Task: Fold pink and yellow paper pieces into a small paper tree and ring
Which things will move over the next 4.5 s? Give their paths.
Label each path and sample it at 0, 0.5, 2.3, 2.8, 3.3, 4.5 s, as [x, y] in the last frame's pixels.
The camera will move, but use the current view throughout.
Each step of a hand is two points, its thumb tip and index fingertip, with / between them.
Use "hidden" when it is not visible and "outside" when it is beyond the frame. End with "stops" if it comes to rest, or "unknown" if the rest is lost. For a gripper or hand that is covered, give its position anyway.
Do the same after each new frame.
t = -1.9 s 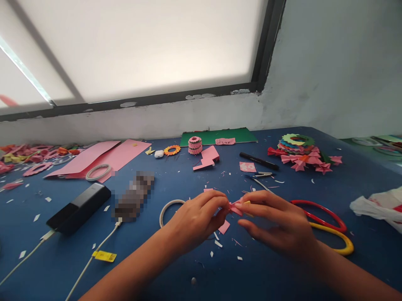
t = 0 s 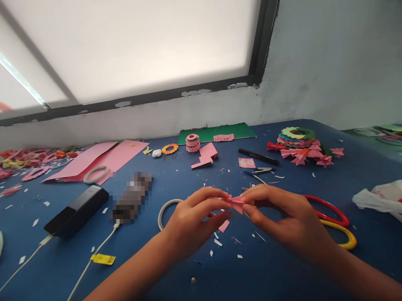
small pink and yellow paper tree: [237, 203] [239, 210] [245, 234] [249, 247] [243, 224] [254, 234]
left hand: [228, 212]/[234, 209] [225, 220]/[234, 214] [242, 237]/[239, 231] [240, 253]/[242, 246] [228, 245]/[237, 233] [235, 245]/[243, 232]
right hand: [244, 205]/[243, 209] [248, 209]/[247, 216] unknown

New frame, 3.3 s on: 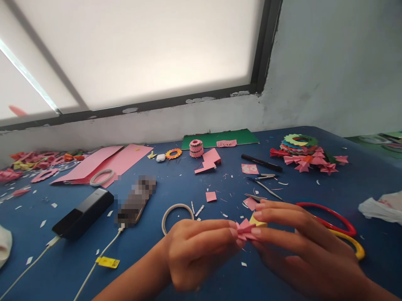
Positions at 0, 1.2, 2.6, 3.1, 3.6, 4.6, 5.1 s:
small pink and yellow paper tree: [247, 228] [258, 239] [245, 230] [249, 224] [249, 223] [234, 215] [227, 215]
left hand: [234, 248]/[242, 237] [240, 249]/[248, 236] [245, 240]/[243, 230] [229, 245]/[240, 225] [242, 232]/[242, 227] [225, 205]/[231, 199] [225, 203]/[229, 203]
right hand: [260, 232]/[253, 237] [265, 239]/[264, 240] [271, 244]/[254, 245] [253, 230]/[244, 232] [264, 233]/[250, 240] [246, 225]/[246, 215] [229, 225]/[226, 206]

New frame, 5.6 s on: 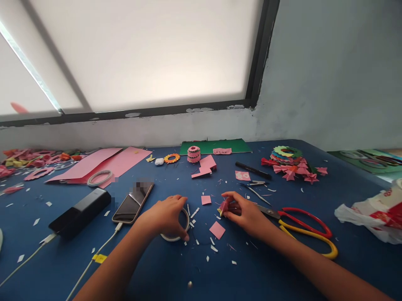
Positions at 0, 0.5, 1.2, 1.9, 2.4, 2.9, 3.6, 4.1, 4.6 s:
small pink and yellow paper tree: [224, 207] [223, 210] [223, 210] [223, 210] [223, 210] [216, 186] [195, 179] stops
white tape roll: [175, 224] [187, 210] [231, 224] [228, 224] [259, 178] [259, 186] [258, 174] stops
red and yellow handled scissors: [289, 222] [289, 222] [289, 222] [289, 222] [289, 222] [289, 222] [291, 205] [295, 210] [295, 210]
pink paper square: [217, 230] [217, 230] [217, 230] [217, 230] [217, 230] [217, 230] [217, 230] [219, 230] [192, 263]
pink paper square: [206, 200] [206, 200] [206, 200] [206, 200] [206, 200] hidden hidden hidden [156, 251]
pink paper square: [242, 207] [242, 207] [242, 207] [242, 207] [242, 207] [242, 207] [242, 207] [226, 226] [195, 261]
left hand: [188, 240]/[191, 205] [202, 218]/[199, 197] [225, 230]/[229, 216] [222, 228]/[220, 210] [211, 196]/[206, 174] [220, 193]/[219, 181] [229, 188]/[227, 179] [217, 241]/[226, 214] [139, 238]/[154, 235]
right hand: [223, 211]/[221, 198] [231, 198]/[229, 191] [233, 210]/[220, 205] [225, 207]/[223, 213] [253, 172]/[245, 182] [264, 178]/[264, 178] [275, 198]/[270, 198] [229, 207]/[226, 191] [201, 261]/[190, 221]

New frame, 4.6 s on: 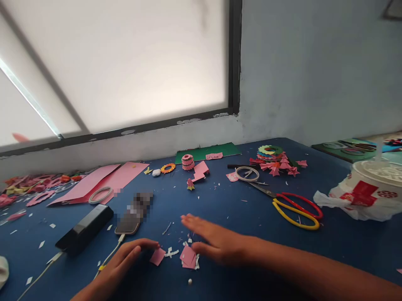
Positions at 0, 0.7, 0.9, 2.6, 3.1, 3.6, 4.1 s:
pink paper square: [188, 260] [164, 266] [140, 286] hidden hidden hidden hidden
left hand: [141, 246]/[155, 243] [129, 242]/[142, 230] [120, 241]/[138, 233] unknown
right hand: [195, 257]/[186, 224] [159, 291]/[149, 247] outside/[123, 275] [210, 249]/[204, 222] [178, 255]/[172, 246] unknown

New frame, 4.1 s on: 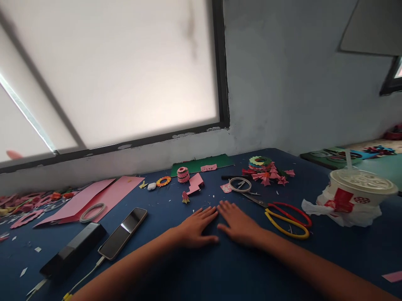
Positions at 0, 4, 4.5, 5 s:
left hand: [220, 241]/[220, 213] [196, 212]/[197, 206] [206, 214]/[200, 214] [252, 271]/[247, 277]

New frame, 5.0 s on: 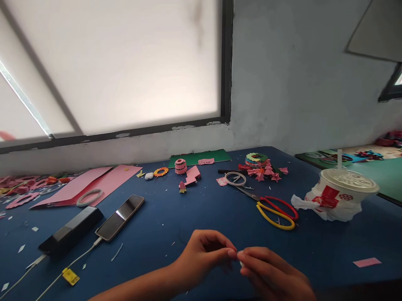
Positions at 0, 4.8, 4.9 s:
left hand: [239, 250]/[234, 256] [162, 227]/[165, 229] [162, 227]/[164, 231]

